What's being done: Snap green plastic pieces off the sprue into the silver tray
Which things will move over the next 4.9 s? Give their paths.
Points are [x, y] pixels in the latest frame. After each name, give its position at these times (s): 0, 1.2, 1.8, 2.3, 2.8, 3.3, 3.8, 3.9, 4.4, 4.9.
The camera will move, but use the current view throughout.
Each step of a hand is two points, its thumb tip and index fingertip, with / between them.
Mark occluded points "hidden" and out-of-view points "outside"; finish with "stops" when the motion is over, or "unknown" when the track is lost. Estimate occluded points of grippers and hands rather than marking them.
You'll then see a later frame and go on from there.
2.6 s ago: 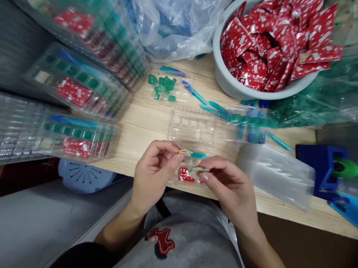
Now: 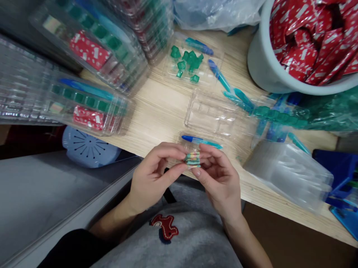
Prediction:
clear blister lid with row of green pieces: [277, 121] [277, 121] [277, 121] [277, 121] [277, 121] [277, 121] [277, 121] [277, 121] [274, 119] [316, 160]
small stack of beige and green strips: [193, 159] [187, 158] [180, 155] [181, 155] [181, 155] [181, 159] stops
small beige and green strip: hidden [152, 152] [157, 149] [158, 147] [158, 146] [157, 147] stops
left hand: [186, 164]/[187, 158] [147, 155]/[146, 155] [151, 153]/[151, 152] [154, 151]/[156, 150] [154, 148]/[156, 147] [169, 142]/[171, 140] [185, 124]/[190, 91] [213, 114]/[220, 95] [266, 116]/[266, 113] [277, 152]/[293, 142]
right hand: [193, 169]/[201, 147] [189, 160]/[187, 158] [181, 160]/[176, 157] [181, 161]/[177, 157] [181, 166]/[181, 159] [238, 154]/[231, 147] unknown

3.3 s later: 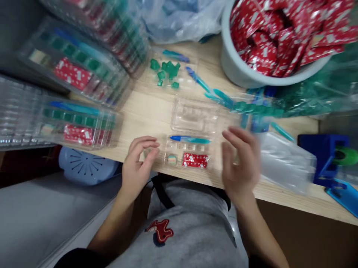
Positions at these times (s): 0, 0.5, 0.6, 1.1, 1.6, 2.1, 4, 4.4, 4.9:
clear blister tray with blue handle and red packet: [189, 152] [189, 152] [189, 152] [189, 152] [189, 152] [195, 155] [62, 125] stops
clear blister lid with row of green pieces: [255, 113] [255, 113] [255, 113] [254, 113] [282, 143] [215, 134] [62, 119] stops
clear plastic blister tray: [194, 117] [194, 117] [194, 117] [194, 117] [194, 117] [194, 117] [194, 117] [195, 124] [198, 126]
left hand: [154, 147]/[158, 145] [164, 128]/[163, 99] [189, 116]/[193, 98] [244, 111]/[244, 108] [245, 141]/[256, 130] [212, 158]/[209, 130] [66, 130]/[52, 109] [202, 139]/[200, 143] [202, 143]/[200, 147]

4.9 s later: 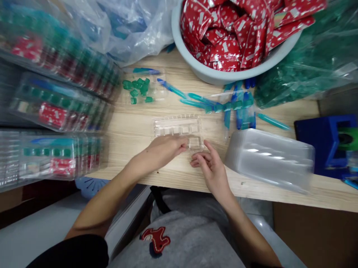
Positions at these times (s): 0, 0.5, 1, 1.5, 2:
clear plastic blister tray: [178, 132] [173, 131] [138, 138] [166, 137] [166, 137]
clear plastic blister tray: hidden [175, 134] [175, 152] [187, 180] [183, 178]
left hand: [185, 149]/[185, 152] [172, 152]/[176, 153] [120, 146]/[121, 149] [165, 190]/[172, 187] [152, 206]/[155, 214]
right hand: [197, 156]/[201, 140] [191, 150]/[198, 136] [187, 170]/[190, 168] [206, 216]/[206, 215] [213, 187]/[227, 158]

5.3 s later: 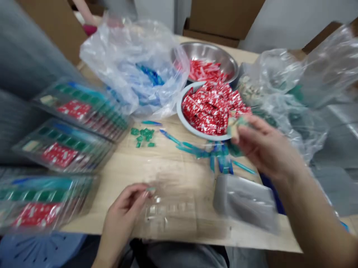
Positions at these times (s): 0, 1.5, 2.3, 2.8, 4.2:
left hand: [147, 192]/[146, 191] [151, 213]/[149, 211] [151, 223]/[152, 215] [151, 225]/[155, 216] [151, 225]/[152, 219]

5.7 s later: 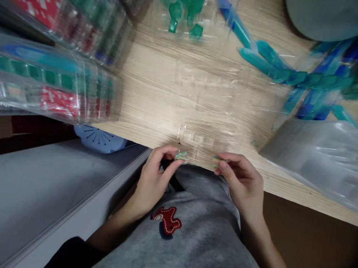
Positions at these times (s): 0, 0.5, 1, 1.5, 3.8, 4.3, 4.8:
thin bunch of beige and green strips: [217, 159] [217, 155] [254, 154] [232, 156] [169, 79] hidden hidden
left hand: [178, 158]/[177, 151] [182, 154]/[182, 154] [175, 153]/[179, 148] [217, 151]/[227, 160] [167, 72]/[164, 84] unknown
right hand: [215, 162]/[214, 158] [216, 157]/[216, 153] [243, 163]/[255, 148] [241, 175]/[244, 162] unknown

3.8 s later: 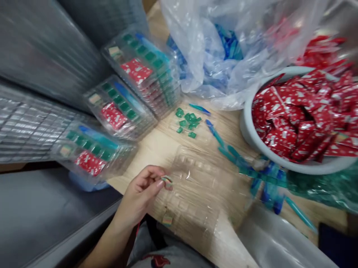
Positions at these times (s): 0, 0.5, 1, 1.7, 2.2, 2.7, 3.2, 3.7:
thin bunch of beige and green strips: [167, 180] hidden hidden outside outside [193, 254] [169, 212] [174, 174]

